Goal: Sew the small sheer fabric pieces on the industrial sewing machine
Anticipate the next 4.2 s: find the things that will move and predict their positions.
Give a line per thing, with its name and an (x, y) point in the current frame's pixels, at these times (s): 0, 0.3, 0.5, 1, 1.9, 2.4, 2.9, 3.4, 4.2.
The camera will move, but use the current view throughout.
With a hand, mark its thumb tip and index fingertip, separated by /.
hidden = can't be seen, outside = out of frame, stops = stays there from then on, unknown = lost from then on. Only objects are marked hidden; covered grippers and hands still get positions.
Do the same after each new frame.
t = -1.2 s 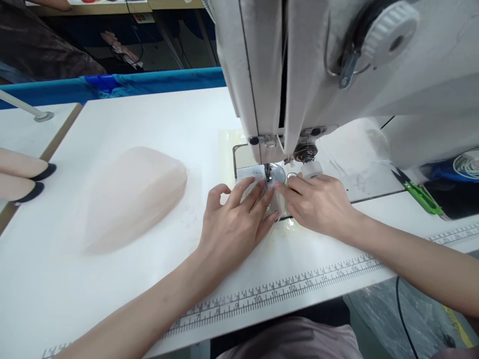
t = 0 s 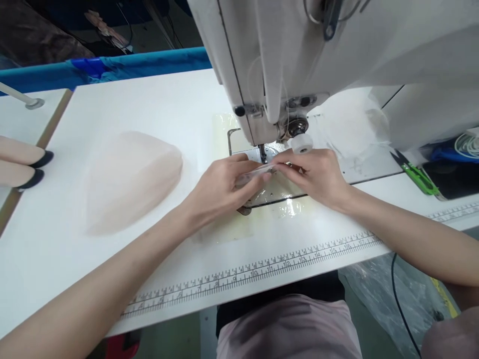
sheer pale pink fabric piece: (262, 174) (264, 181) (266, 183) (267, 179) (265, 175) (265, 174) (264, 171) (261, 166) (263, 177)
left hand: (263, 173)/(265, 179) (265, 182)/(265, 188) (265, 198)/(271, 187) (260, 193)/(271, 182) (263, 193)/(269, 178) (263, 189)/(270, 174) (264, 187)/(269, 170) (268, 197)/(258, 165) (247, 178)/(264, 173)
right hand: (276, 163)/(269, 165) (278, 171)/(273, 175) (280, 177)/(278, 184) (277, 174)/(277, 181) (283, 170)/(272, 174) (284, 168)/(271, 170) (286, 167)/(270, 164) (286, 166)/(271, 168) (275, 182)/(276, 182)

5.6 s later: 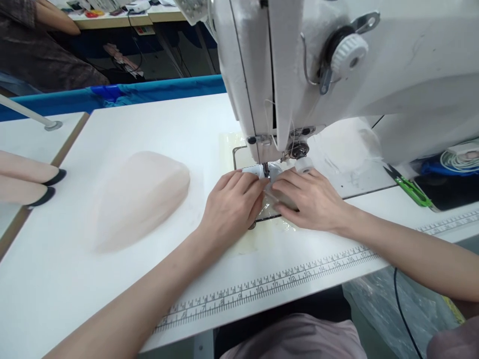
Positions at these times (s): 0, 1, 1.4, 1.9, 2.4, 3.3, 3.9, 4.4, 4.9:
sheer pale pink fabric piece: (268, 186) (269, 188) (268, 187) (269, 185) (268, 185) (265, 182) (266, 183) (270, 194) (227, 234)
left hand: (263, 192)/(268, 182) (266, 207)/(271, 188) (267, 207)/(273, 189) (266, 208)/(273, 189) (267, 207)/(270, 189) (267, 201)/(267, 183) (262, 189)/(263, 170) (270, 208)/(272, 195) (229, 197)/(218, 215)
right hand: (277, 201)/(274, 191) (282, 192)/(276, 199) (282, 193)/(277, 203) (285, 192)/(275, 200) (286, 190)/(277, 199) (274, 198)/(275, 193) (277, 189)/(273, 180) (279, 216)/(270, 215) (254, 248)/(258, 234)

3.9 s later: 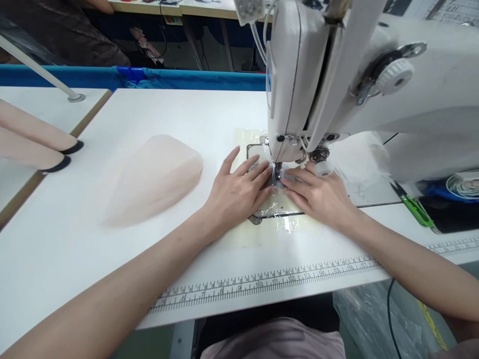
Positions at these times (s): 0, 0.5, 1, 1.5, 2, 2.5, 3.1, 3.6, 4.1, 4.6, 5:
sheer pale pink fabric piece: (277, 182) (283, 192) (245, 221) (212, 270) (85, 303) (102, 235) (153, 181) (151, 183) hidden hidden hidden
left hand: (273, 187)/(275, 169) (280, 205)/(284, 194) (256, 186)/(237, 202) (147, 252)/(176, 220) (66, 279)/(139, 295) (42, 197)/(55, 209) (123, 150)/(127, 139) (93, 162)/(112, 150) (184, 215)/(201, 186) (349, 181)/(351, 179) (346, 182)/(353, 170)
right hand: (287, 189)/(283, 179) (289, 214)/(280, 212) (268, 238)/(270, 227) (229, 217)/(199, 239) (159, 250)/(111, 246) (159, 210)/(101, 184) (182, 172)/(167, 144) (211, 174)/(195, 146) (381, 179)/(354, 166) (390, 163)/(377, 160) (368, 162)/(358, 163)

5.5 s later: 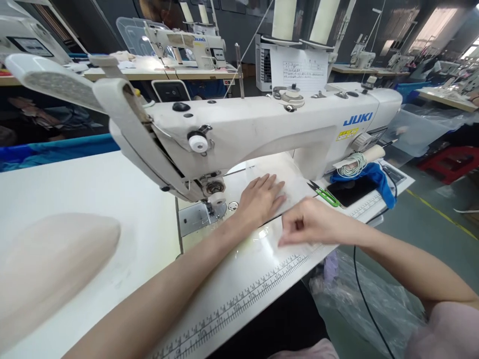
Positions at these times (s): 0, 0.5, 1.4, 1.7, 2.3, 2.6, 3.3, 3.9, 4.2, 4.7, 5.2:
sheer pale pink fabric piece: (281, 242) (246, 294) (211, 260) (208, 256) (207, 257) (207, 257) (205, 259) (207, 267) (215, 244) (221, 242) (220, 236)
left hand: (284, 197)/(284, 183) (242, 280)/(234, 287) (211, 250)/(198, 254) (201, 242)/(200, 242) (193, 246)/(203, 245) (195, 247)/(204, 246) (194, 247)/(203, 244) (196, 250)/(201, 254) (208, 242)/(203, 230) (211, 246)/(220, 229) (212, 244)/(215, 223)
right hand: (277, 246)/(294, 241) (205, 280)/(251, 267) (209, 255)/(217, 251) (206, 237)/(211, 240) (207, 238)/(204, 237) (208, 237)/(205, 238) (209, 242)/(202, 243) (213, 251)/(210, 261) (219, 227)/(219, 232) (221, 218)/(222, 219) (224, 220)/(225, 216)

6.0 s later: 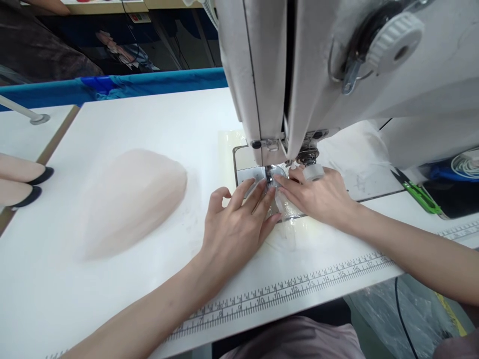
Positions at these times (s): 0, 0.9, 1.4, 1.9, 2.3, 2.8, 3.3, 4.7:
sheer pale pink fabric piece: (278, 205) (283, 207) (283, 194) (280, 206) (275, 203) (275, 195) (276, 193) (272, 192)
left hand: (276, 210)/(275, 189) (266, 213)/(265, 220) (275, 195)/(264, 214) (271, 229)/(285, 219) (268, 227)/(282, 213) (266, 204)/(276, 191) (264, 195)/(270, 195) (265, 199)/(274, 191)
right hand: (287, 186)/(280, 179) (305, 200)/(308, 210) (298, 185)/(290, 190) (296, 213)/(292, 221) (295, 211)/(293, 218) (285, 194)/(282, 196) (280, 189)/(276, 191) (286, 188)/(285, 196)

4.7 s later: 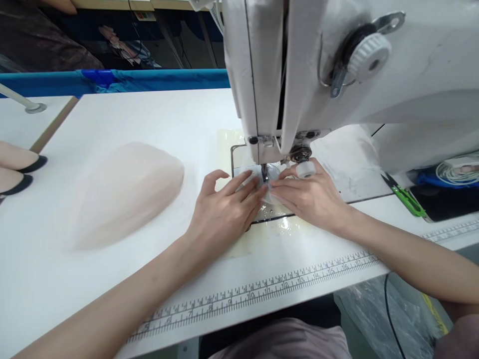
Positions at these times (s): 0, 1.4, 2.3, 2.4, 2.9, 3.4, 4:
left hand: (261, 196)/(270, 189) (257, 189)/(269, 184) (257, 195)/(260, 193) (257, 196)/(261, 193) (268, 208)/(270, 191) (268, 209)/(270, 190) (276, 232)/(272, 196)
right hand: (282, 187)/(280, 195) (279, 184)/(274, 186) (289, 193)/(274, 197) (283, 196)/(275, 199) (284, 187)/(275, 184) (280, 188)/(277, 187) (285, 188)/(278, 192)

